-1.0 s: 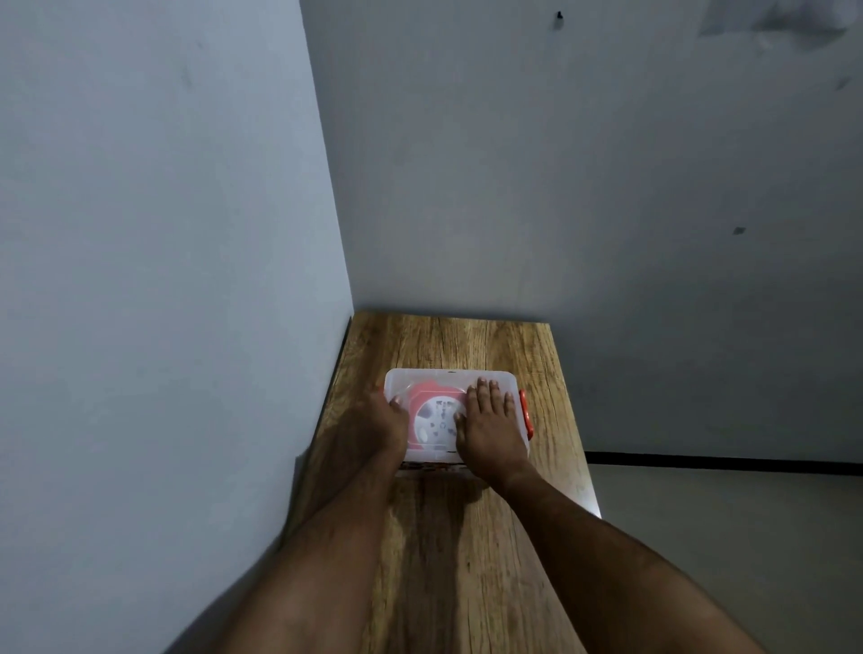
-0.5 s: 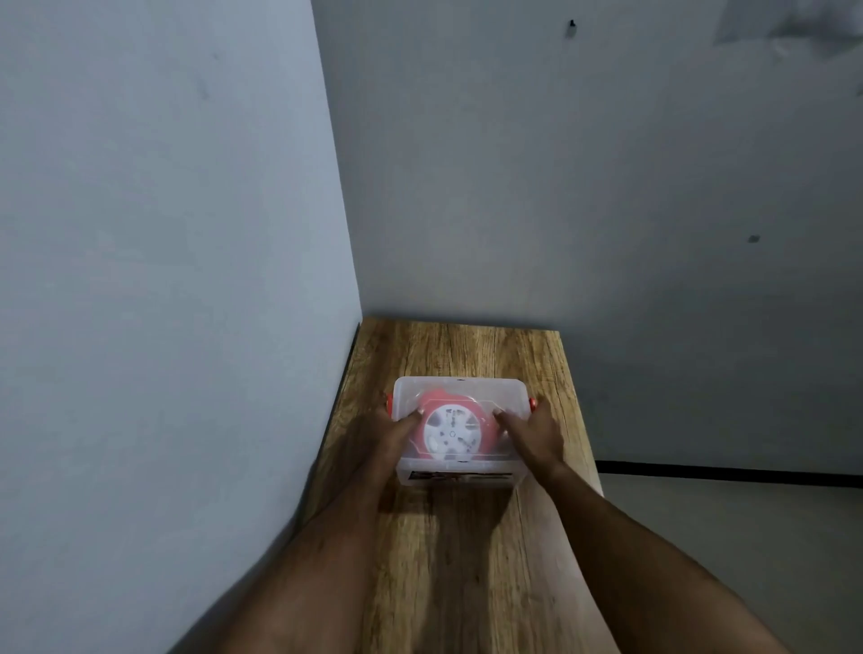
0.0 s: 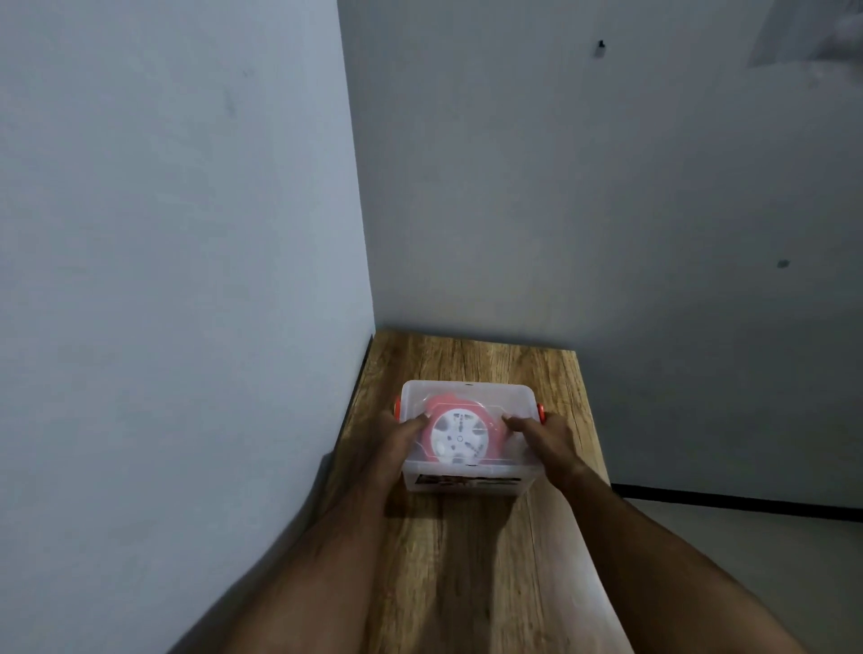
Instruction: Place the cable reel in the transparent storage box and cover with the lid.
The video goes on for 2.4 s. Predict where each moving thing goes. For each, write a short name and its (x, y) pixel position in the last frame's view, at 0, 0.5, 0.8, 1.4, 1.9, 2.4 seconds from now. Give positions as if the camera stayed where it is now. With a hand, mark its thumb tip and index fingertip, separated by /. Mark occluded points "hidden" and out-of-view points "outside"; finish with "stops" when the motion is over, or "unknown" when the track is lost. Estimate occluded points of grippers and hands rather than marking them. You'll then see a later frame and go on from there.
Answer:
transparent lidded storage box with red cable reel: (469, 436) (452, 389) (464, 368) (473, 340) (474, 330) (474, 330)
left hand: (433, 419)/(414, 422) (419, 373)/(402, 376) (436, 347)/(419, 352) (446, 322)/(432, 333) (465, 338)/(451, 318) (465, 339)/(453, 317)
right hand: (505, 421)/(518, 415) (484, 373)/(498, 367) (495, 356)/(506, 358) (501, 330)/(512, 335) (478, 336)/(490, 321) (482, 334)/(493, 323)

